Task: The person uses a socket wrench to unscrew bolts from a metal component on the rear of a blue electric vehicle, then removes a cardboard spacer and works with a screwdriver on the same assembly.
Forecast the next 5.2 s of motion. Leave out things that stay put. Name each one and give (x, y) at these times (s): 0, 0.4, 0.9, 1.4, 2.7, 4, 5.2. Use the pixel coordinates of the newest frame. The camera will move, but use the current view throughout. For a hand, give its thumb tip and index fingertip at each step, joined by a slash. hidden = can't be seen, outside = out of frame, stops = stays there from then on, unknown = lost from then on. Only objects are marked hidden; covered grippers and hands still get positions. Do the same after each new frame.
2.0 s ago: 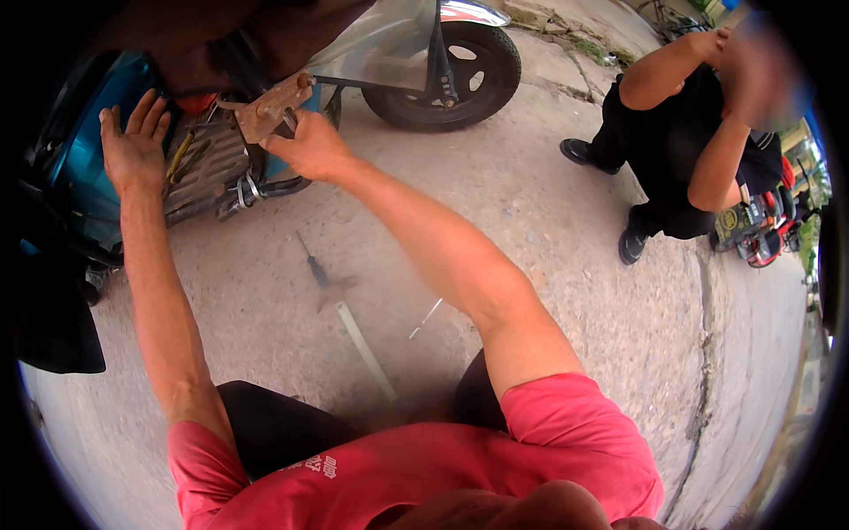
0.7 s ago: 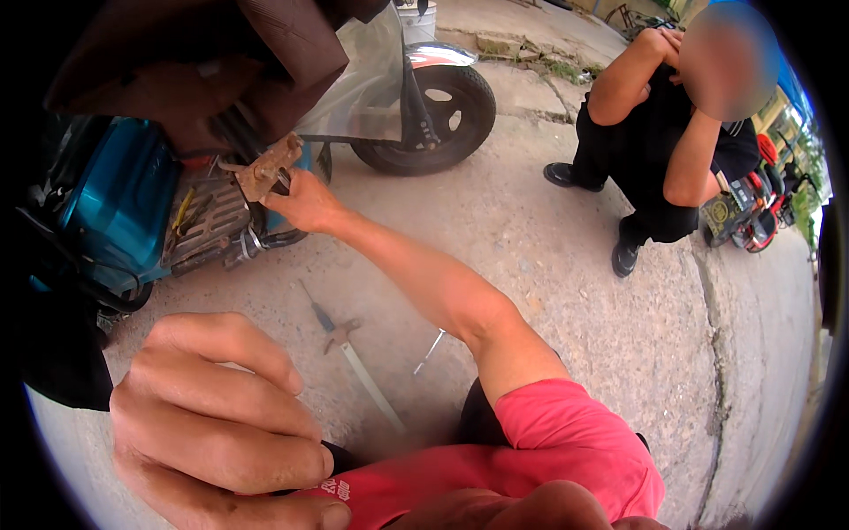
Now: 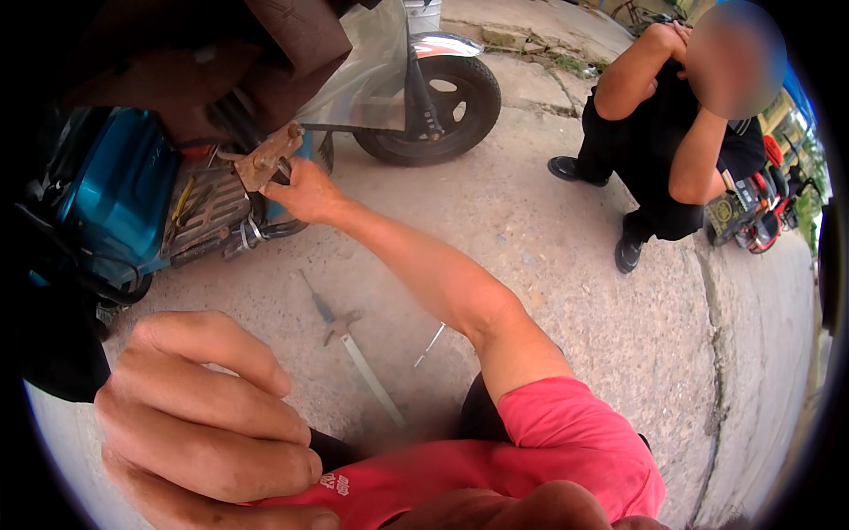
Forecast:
left hand: (303, 512)/(321, 521) (303, 505)/(312, 520) (313, 506)/(317, 520) (338, 500)/(350, 507) (367, 339)/(379, 303) (243, 155)/(284, 143) (252, 227)/(287, 194)

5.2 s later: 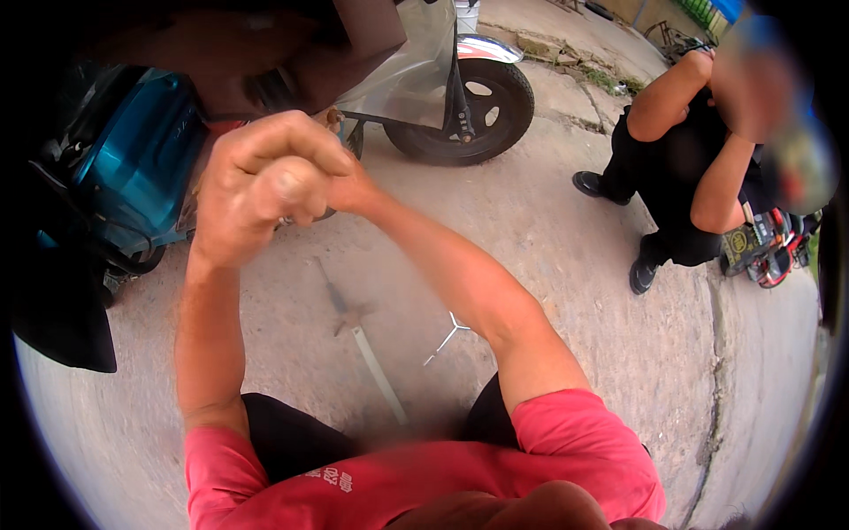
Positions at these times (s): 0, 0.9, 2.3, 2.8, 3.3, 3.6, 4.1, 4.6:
left hand: (302, 205)/(335, 176) (265, 113)/(251, 113) (272, 112)/(273, 104) (267, 114)/(267, 106) (282, 118)/(275, 108) (283, 119)/(274, 116) (290, 120)/(286, 127) (288, 117)/(281, 113)
right hand: (291, 174)/(299, 155) (304, 164)/(318, 170) (353, 80)/(352, 76) (316, 95)/(322, 62) (327, 98)/(328, 76) (331, 96)/(328, 85) (332, 91)/(332, 82) (338, 97)/(326, 103)

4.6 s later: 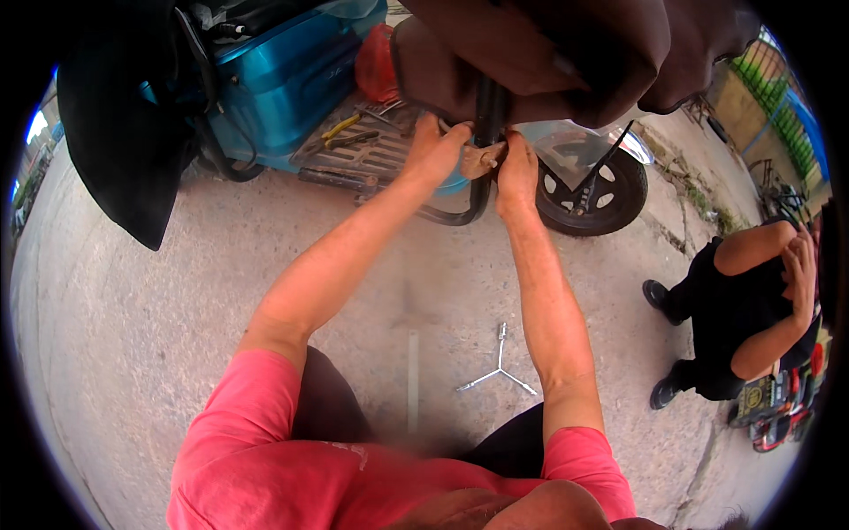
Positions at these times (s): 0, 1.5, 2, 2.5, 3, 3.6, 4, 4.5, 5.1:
left hand: (468, 126)/(457, 117) (446, 111)/(453, 106) (441, 77)/(451, 94) (447, 76)/(450, 87) (437, 79)/(453, 85) (439, 74)/(454, 91) (439, 79)/(453, 90) (447, 77)/(454, 90) (439, 81)/(450, 88)

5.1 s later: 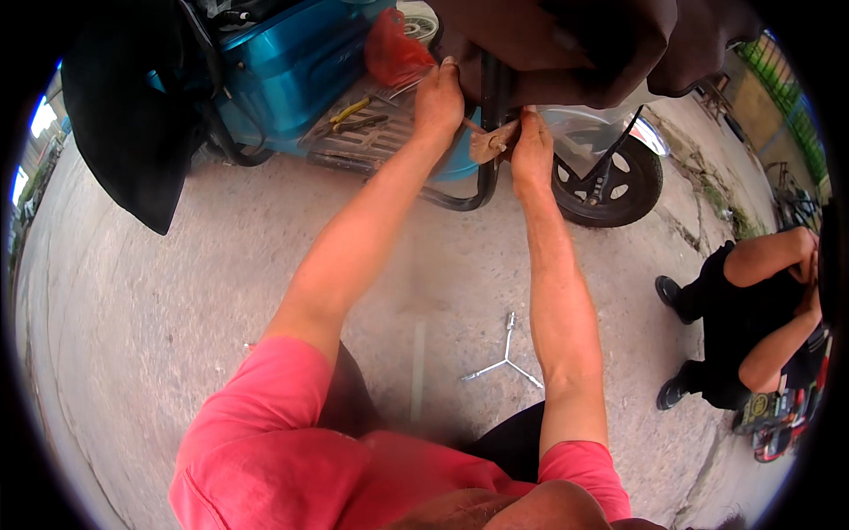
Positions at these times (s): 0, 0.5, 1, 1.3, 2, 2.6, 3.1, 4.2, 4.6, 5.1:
left hand: (445, 64)/(457, 71) (443, 61)/(454, 78) (454, 61)/(458, 76) (447, 60)/(455, 76) (442, 60)/(457, 78) (443, 63)/(457, 78) (442, 61)/(454, 79) (437, 61)/(455, 73) (428, 57)/(439, 63) (430, 57)/(440, 59)
right hand: (530, 105)/(507, 113) (522, 112)/(506, 115) (478, 170)/(525, 114) (464, 154)/(527, 112) (468, 139)/(522, 116) (475, 134)/(517, 116) (470, 136)/(517, 118) (455, 134)/(526, 113) stops

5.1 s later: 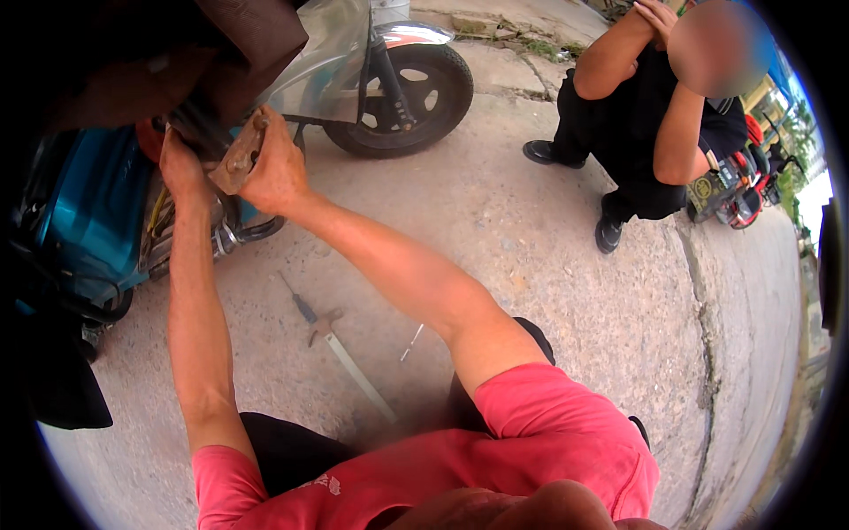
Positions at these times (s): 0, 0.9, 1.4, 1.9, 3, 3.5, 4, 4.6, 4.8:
rusty metal bracket with rod: (239, 154) (244, 153) (243, 153) (243, 154) (244, 154) (242, 155) (258, 146) (278, 136) (278, 130)
left hand: (171, 122)/(185, 114) (170, 123)/(186, 115) (173, 128)/(194, 114) (172, 123)/(191, 115) (128, 140)/(157, 128) (161, 132)/(171, 128) (173, 129)/(178, 126) (84, 146)/(147, 131) (48, 186)/(106, 146)

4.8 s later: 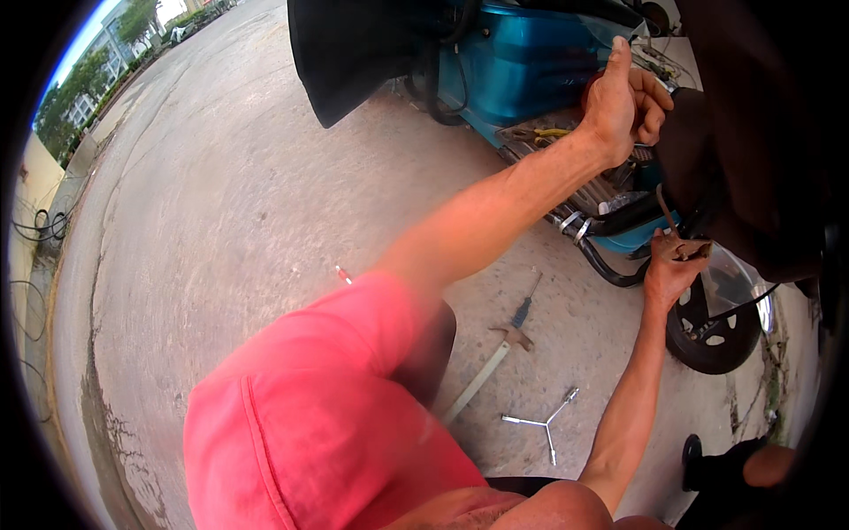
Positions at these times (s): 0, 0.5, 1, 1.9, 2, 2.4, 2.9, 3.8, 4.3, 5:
claw hammer with pale handle: (484, 372) (484, 372) (484, 372) (484, 372) (484, 372) (484, 372) (484, 372) (484, 372) (484, 372) (585, 372)
left hand: (610, 38)/(660, 106) (607, 37)/(655, 105) (588, 15)/(641, 74) (679, 183)/(662, 163) (681, 186)/(663, 159) (670, 182)/(651, 165) (700, 163)/(692, 135) (700, 166)/(687, 163) (706, 173)/(693, 166) (700, 183)/(674, 165)
right hand: (661, 230)/(699, 237) (662, 233)/(697, 237) (657, 225)/(692, 238) (654, 226)/(694, 236) (654, 226)/(696, 235) (653, 227)/(695, 235) (657, 228)/(698, 234) (646, 244)/(694, 237) (482, 366)/(500, 371) (572, 365)/(580, 364)

